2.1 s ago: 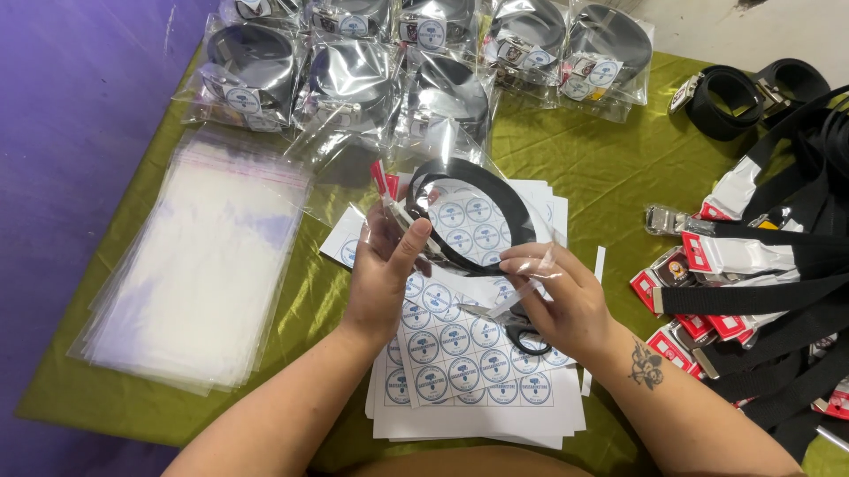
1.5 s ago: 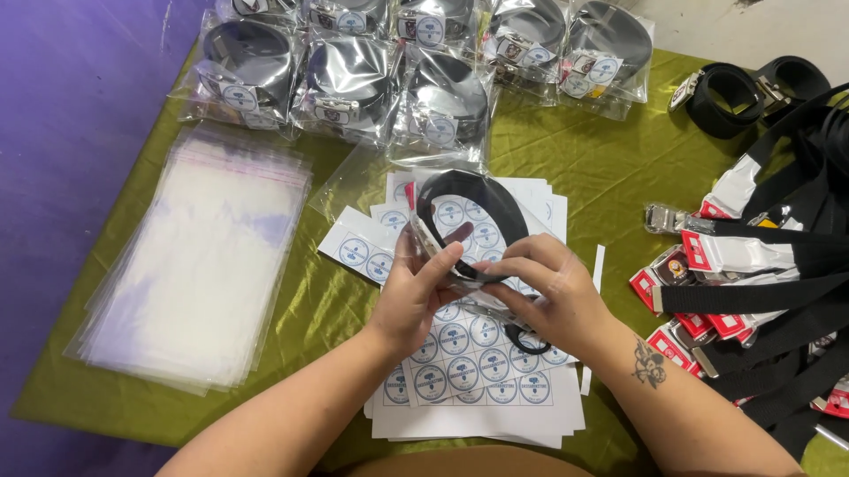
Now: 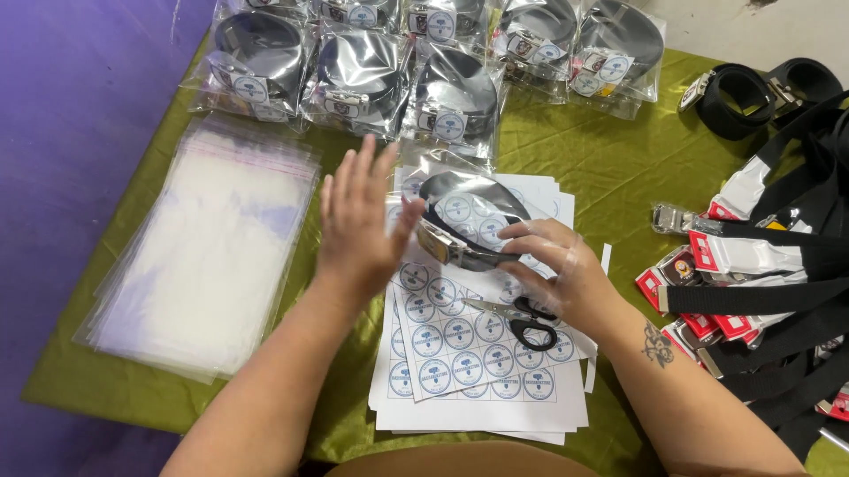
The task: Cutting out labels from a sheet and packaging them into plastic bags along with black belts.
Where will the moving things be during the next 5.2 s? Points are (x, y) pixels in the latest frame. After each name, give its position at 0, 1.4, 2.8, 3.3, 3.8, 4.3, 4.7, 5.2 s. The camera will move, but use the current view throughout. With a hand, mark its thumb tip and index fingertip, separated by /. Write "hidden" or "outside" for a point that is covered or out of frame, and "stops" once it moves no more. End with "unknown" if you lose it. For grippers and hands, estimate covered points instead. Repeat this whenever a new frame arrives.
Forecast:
coiled black belt with silver buckle: (471, 221) (465, 223) (463, 238) (430, 228) (433, 224) (434, 236) (481, 210) (480, 214)
clear plastic bag: (478, 225) (486, 236) (482, 247) (456, 249) (457, 245) (462, 249) (513, 229) (515, 229)
left hand: (415, 205)/(391, 149) (444, 221)/(429, 161) (460, 290)/(461, 198) (498, 269)/(513, 228) (483, 247)/(497, 197) (389, 178)/(388, 171) (393, 189)/(393, 180) (399, 236)/(404, 212)
right hand: (502, 271)/(504, 252) (498, 272)/(519, 237) (495, 270)/(506, 259) (493, 272)/(503, 261) (486, 275)/(485, 255) (476, 308)/(495, 213) (507, 277)/(548, 183) (514, 269)/(546, 180)

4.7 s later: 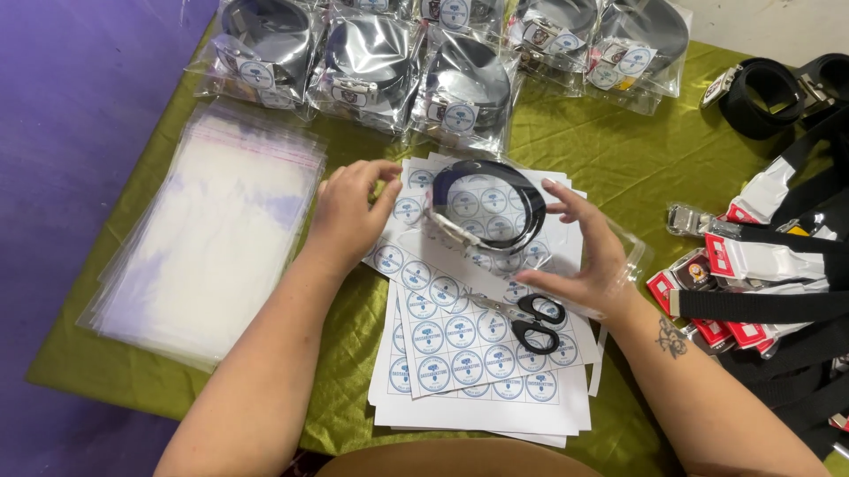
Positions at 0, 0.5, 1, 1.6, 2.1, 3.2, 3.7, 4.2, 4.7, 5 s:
coiled black belt with silver buckle: (487, 208) (486, 211) (489, 207) (483, 209) (474, 217) (471, 234) (470, 232) (464, 227) (469, 213) (464, 211)
clear plastic bag: (520, 228) (522, 228) (524, 223) (518, 226) (503, 236) (506, 253) (505, 251) (504, 239) (506, 235) (504, 227)
paper strip of round blue labels: (415, 276) (416, 275) (417, 287) (407, 293) stops
left hand: (398, 183)/(398, 173) (402, 231)/(409, 206) (397, 259)/(378, 239) (391, 195)/(384, 195) (458, 265)/(445, 173) (470, 293)/(470, 184) (467, 292)/(470, 185) (418, 198)/(418, 153) (436, 210)/(427, 173) (451, 263)/(453, 178)
right hand: (512, 278)/(558, 181) (519, 269)/(556, 178) (522, 263)/(560, 176) (517, 271)/(555, 181) (505, 256)/(497, 241) (485, 284)/(479, 259) (487, 287)/(486, 264) (493, 285)/(496, 231) (506, 266)/(525, 215) (519, 237)/(516, 201)

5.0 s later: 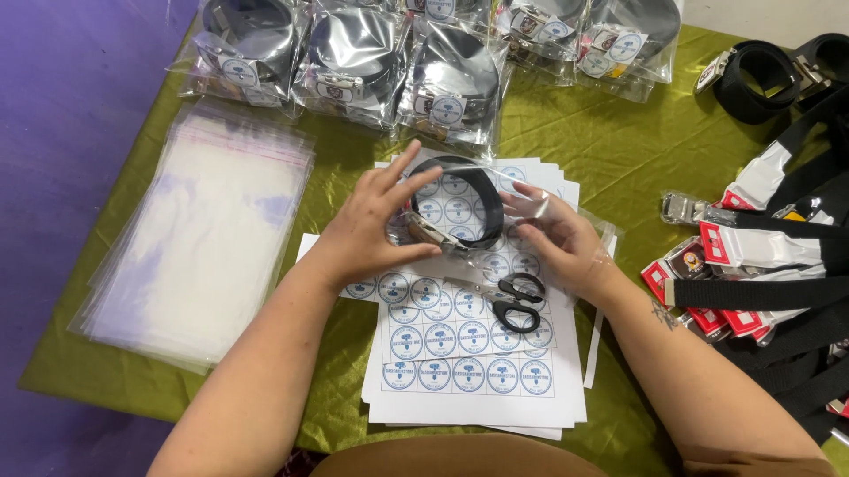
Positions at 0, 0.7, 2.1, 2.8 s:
clear plastic bag: (494, 220) (496, 189) stops
paper strip of round blue labels: (394, 286) (414, 281) (442, 242) (454, 272)
black-handled scissors: (503, 297) (489, 284) (501, 332) (491, 336)
left hand: (441, 257)/(441, 171) (424, 261)/(408, 253) (451, 234)/(443, 246) (466, 260)/(440, 277)
right hand: (509, 230)/(506, 193) (522, 277)/(520, 274) (521, 381)/(504, 373) (506, 378)/(490, 371)

